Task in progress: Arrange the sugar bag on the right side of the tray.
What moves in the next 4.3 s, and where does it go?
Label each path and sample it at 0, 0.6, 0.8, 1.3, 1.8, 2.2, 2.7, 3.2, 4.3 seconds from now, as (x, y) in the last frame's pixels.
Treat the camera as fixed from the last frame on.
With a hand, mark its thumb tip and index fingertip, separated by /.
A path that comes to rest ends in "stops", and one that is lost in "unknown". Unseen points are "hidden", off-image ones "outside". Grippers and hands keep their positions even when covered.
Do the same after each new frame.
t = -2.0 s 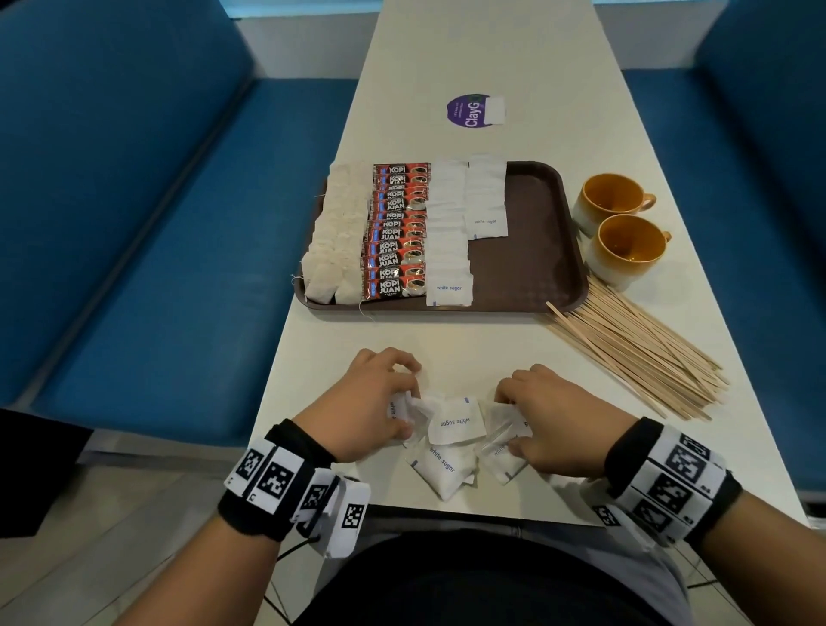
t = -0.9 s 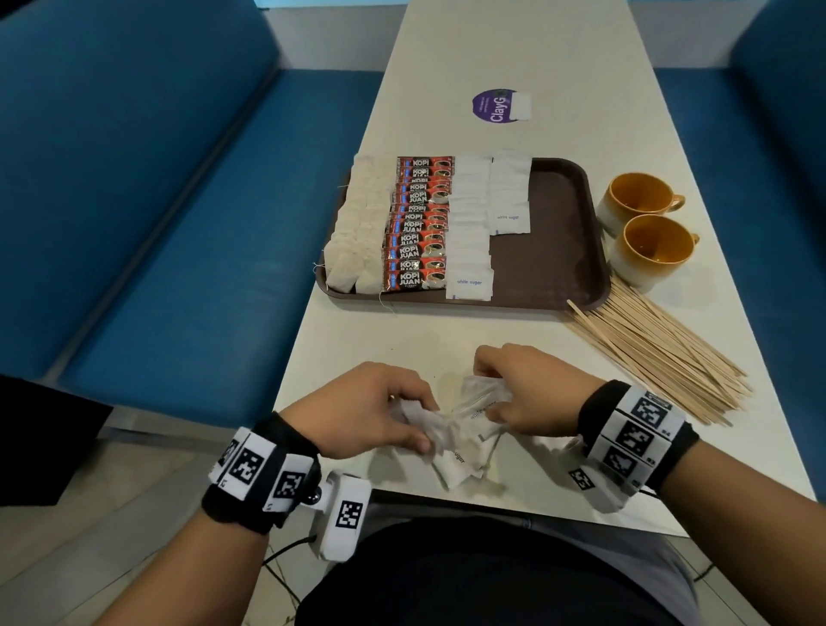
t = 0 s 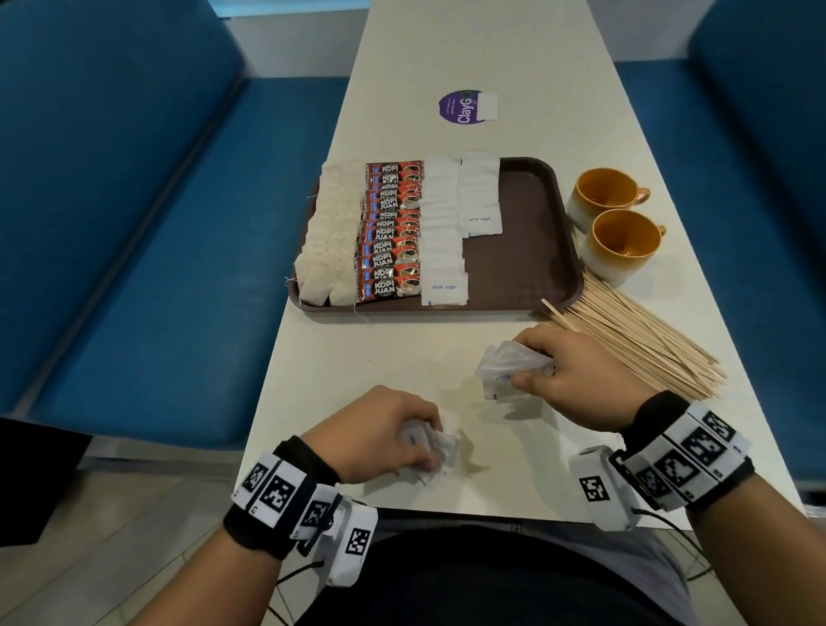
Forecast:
bunch of white sugar packets: (432, 450) (441, 344) (440, 344) (437, 350) (421, 328) (417, 328) (415, 325) (405, 315) (399, 317)
white sugar packet: hidden hidden hidden hidden (468, 318) (493, 229) (481, 229) (479, 221) (478, 214)
left hand: (438, 463)/(438, 440) (438, 357)/(444, 335) (427, 356)/(451, 329) (449, 339)/(459, 321) (457, 339)/(436, 306) (439, 323)/(426, 305) (427, 313)/(427, 299) (414, 312)/(419, 288) (426, 308)/(414, 284)
right hand: (511, 375)/(506, 361) (470, 340)/(476, 318) (467, 337)/(470, 321) (465, 338)/(479, 333) (476, 328)/(487, 299) (498, 223)/(499, 215) (480, 233)/(492, 213) (487, 208)/(497, 198) (476, 302)/(475, 305)

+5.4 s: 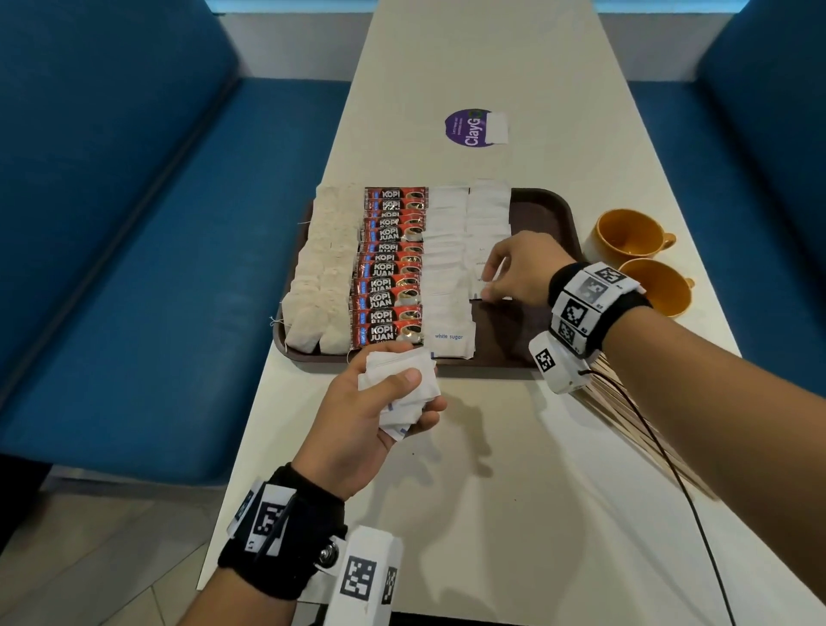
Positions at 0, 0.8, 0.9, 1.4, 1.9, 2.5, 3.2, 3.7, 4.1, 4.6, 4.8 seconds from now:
bunch of white sugar packets: (400, 388) (412, 381) (421, 382) (418, 406) (416, 400) (407, 383) (403, 386) (399, 385) (396, 385) (394, 396) (393, 388)
white sugar packet: hidden hidden hidden (484, 376) (482, 358) (495, 305) (488, 288) stops
white sugar packet: hidden hidden hidden hidden hidden hidden hidden hidden hidden (451, 391) (463, 407)
left hand: (417, 374)/(413, 347) (412, 406)/(427, 342) (431, 406)/(433, 341) (451, 392)/(437, 370) (433, 364)/(436, 349) (405, 371)/(412, 345) (403, 376)/(408, 351) (399, 374)/(402, 349) (395, 372)/(396, 348) (419, 375)/(413, 347) (413, 360)/(410, 335)
right hand: (482, 299)/(490, 284) (467, 307)/(478, 305) (460, 339)/(469, 326) (488, 383)/(485, 356) (491, 354)/(490, 343) (495, 300)/(498, 289) (481, 309)/(482, 274) (481, 305)/(483, 266) (468, 280)/(481, 261) (451, 404)/(460, 379) (456, 430)/(450, 376)

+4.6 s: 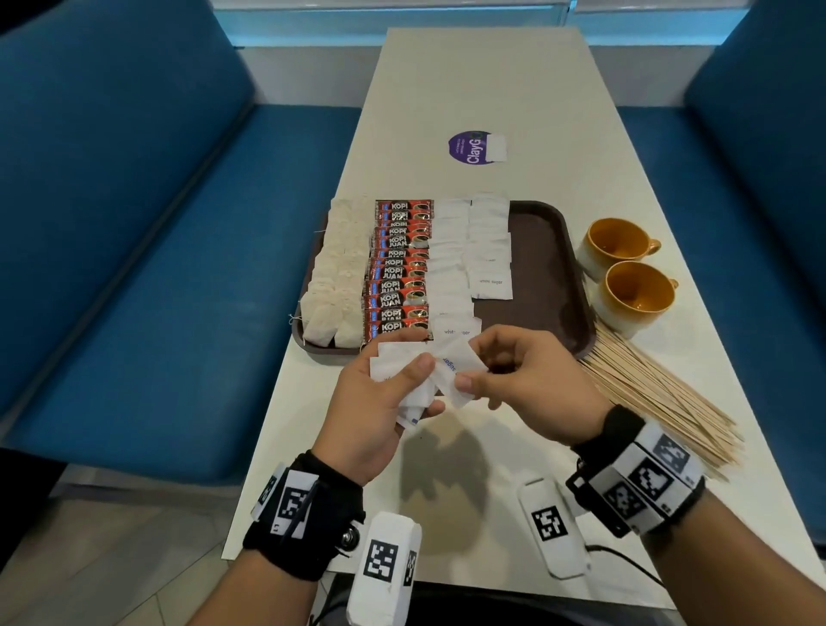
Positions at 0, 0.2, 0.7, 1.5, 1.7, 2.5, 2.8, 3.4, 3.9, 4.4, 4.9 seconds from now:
bunch of white sugar packets: (405, 377) (405, 369) (428, 380) (415, 381) (410, 380) (425, 376) (427, 388) (425, 395) (416, 382) (415, 385) (408, 383)
white sugar packet: (457, 368) (468, 382) (479, 351) (499, 291) (493, 292) (495, 291) (495, 291) (495, 291) (495, 291) hidden hidden
white sugar packet: hidden hidden hidden hidden hidden hidden (462, 371) (476, 358) (478, 359) (502, 306) (495, 305)
left hand: (428, 357)/(422, 335) (422, 342)/(420, 323) (471, 376)/(452, 345) (434, 364)/(434, 350) (428, 363)/(429, 348) (434, 392)/(440, 333) (455, 390)/(447, 347) (430, 356)/(441, 351) (448, 373)/(435, 352) (432, 368)/(430, 351) (423, 366)/(421, 348)
right hand: (457, 383)/(465, 363) (461, 407)/(455, 360) (489, 343)/(488, 335) (502, 292)/(507, 277) (495, 295)/(501, 278) (452, 321)/(462, 309) (467, 368)/(470, 353) (487, 366)/(482, 343) (482, 358)/(480, 347) (501, 298)/(500, 288) (491, 303)/(499, 284)

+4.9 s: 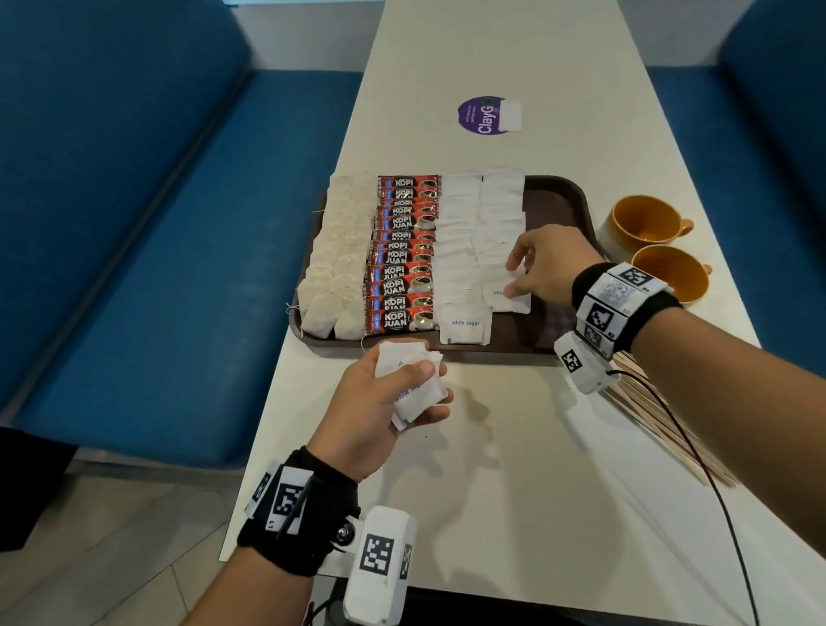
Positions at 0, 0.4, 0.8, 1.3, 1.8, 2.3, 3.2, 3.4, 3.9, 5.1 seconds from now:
bunch of white sugar packets: (412, 381) (411, 385) (406, 385) (404, 384) (423, 371) (418, 367) (417, 370) (413, 372) (416, 372) (414, 360)
white sugar packet: hidden hidden hidden hidden hidden (479, 354) (512, 308) (506, 307) (505, 302) (506, 296)
left hand: (428, 364)/(426, 343) (427, 367)/(426, 347) (422, 367)/(422, 348) (420, 370)/(424, 348) (441, 386)/(440, 333) (461, 374)/(448, 341) (450, 366)/(438, 345) (445, 369)/(433, 350) (440, 368)/(435, 351) (414, 387)/(427, 333)
right hand: (503, 291)/(512, 270) (476, 328)/(487, 310) (473, 316)/(485, 308) (476, 323)/(482, 306) (449, 365)/(458, 337) (497, 353)/(491, 331) (506, 306)/(511, 291) (504, 307)/(513, 284) (495, 323)/(498, 281) (482, 279)/(495, 251)

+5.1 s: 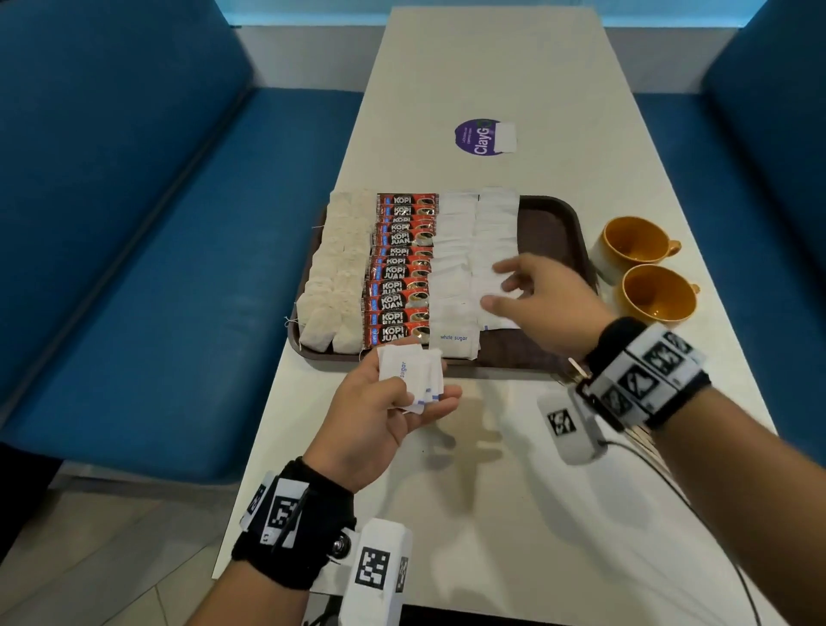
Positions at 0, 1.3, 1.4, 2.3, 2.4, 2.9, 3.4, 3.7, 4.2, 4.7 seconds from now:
bunch of white sugar packets: (412, 374) (437, 394) (434, 388) (420, 384) (420, 384) (421, 383) (434, 397) (416, 381) stops
white sugar packet: hidden (500, 406) (502, 393) (518, 323) (510, 322) (509, 322) (509, 322) (509, 322) hidden hidden
white sugar packet: hidden hidden hidden hidden hidden hidden (463, 375) (471, 388) (516, 331) (503, 331)
left hand: (412, 401)/(425, 348) (440, 366)/(457, 362) (438, 373)/(449, 353) (432, 366)/(437, 355) (432, 371)/(437, 359) (416, 403)/(438, 362) (456, 399)/(455, 369) (442, 376)/(437, 357) (424, 392)/(434, 370) (423, 388)/(432, 370)
right hand: (479, 295)/(491, 268) (502, 370)/(504, 368) (508, 371)/(515, 357) (510, 315)/(510, 306) (502, 317)/(504, 308) (488, 321)/(500, 306) (464, 367)/(462, 347) (469, 404)/(468, 383) (519, 323)/(520, 321) (500, 332)/(515, 316)

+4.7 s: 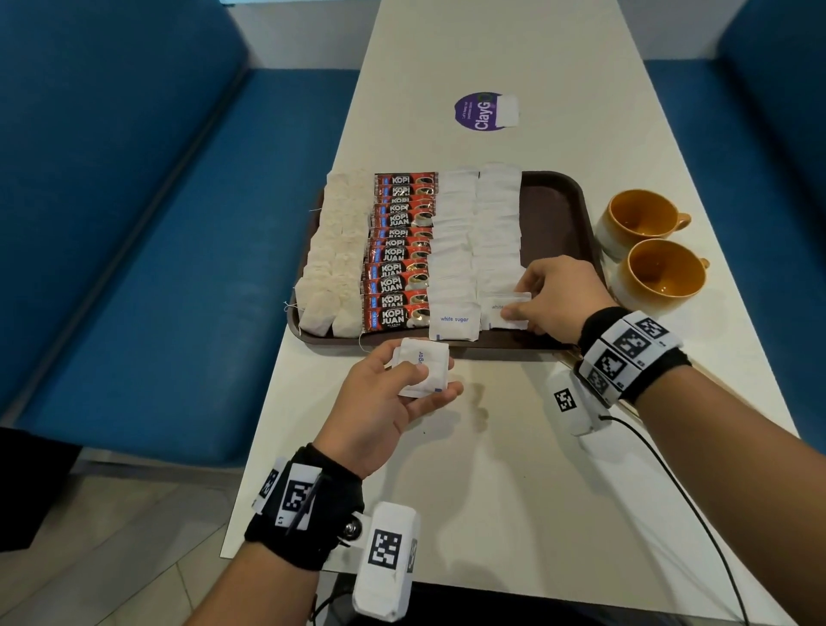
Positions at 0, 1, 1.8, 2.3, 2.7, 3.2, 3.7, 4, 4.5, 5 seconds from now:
white sugar packet: hidden (475, 361) (507, 316) (504, 315) (508, 310) (508, 310) hidden hidden hidden hidden
white sugar packet: hidden hidden hidden (420, 363) (460, 358) (478, 382) (511, 321) stops
left hand: (423, 370)/(432, 352) (453, 360)/(443, 344) (426, 360)/(435, 349) (420, 377)/(435, 347) (450, 358)/(434, 345) (485, 363)/(473, 345) (454, 346)/(449, 316) (452, 344)/(432, 305) (454, 340)/(432, 297) (446, 324)/(429, 286)
right hand: (501, 312)/(517, 295) (475, 366)/(482, 352) (508, 324)/(515, 296) (499, 311)/(512, 288) (481, 353)/(482, 346) (488, 374)/(487, 360) (523, 316)/(524, 299) (513, 325)/(525, 293) (518, 315)/(530, 288) (520, 286)/(526, 260)

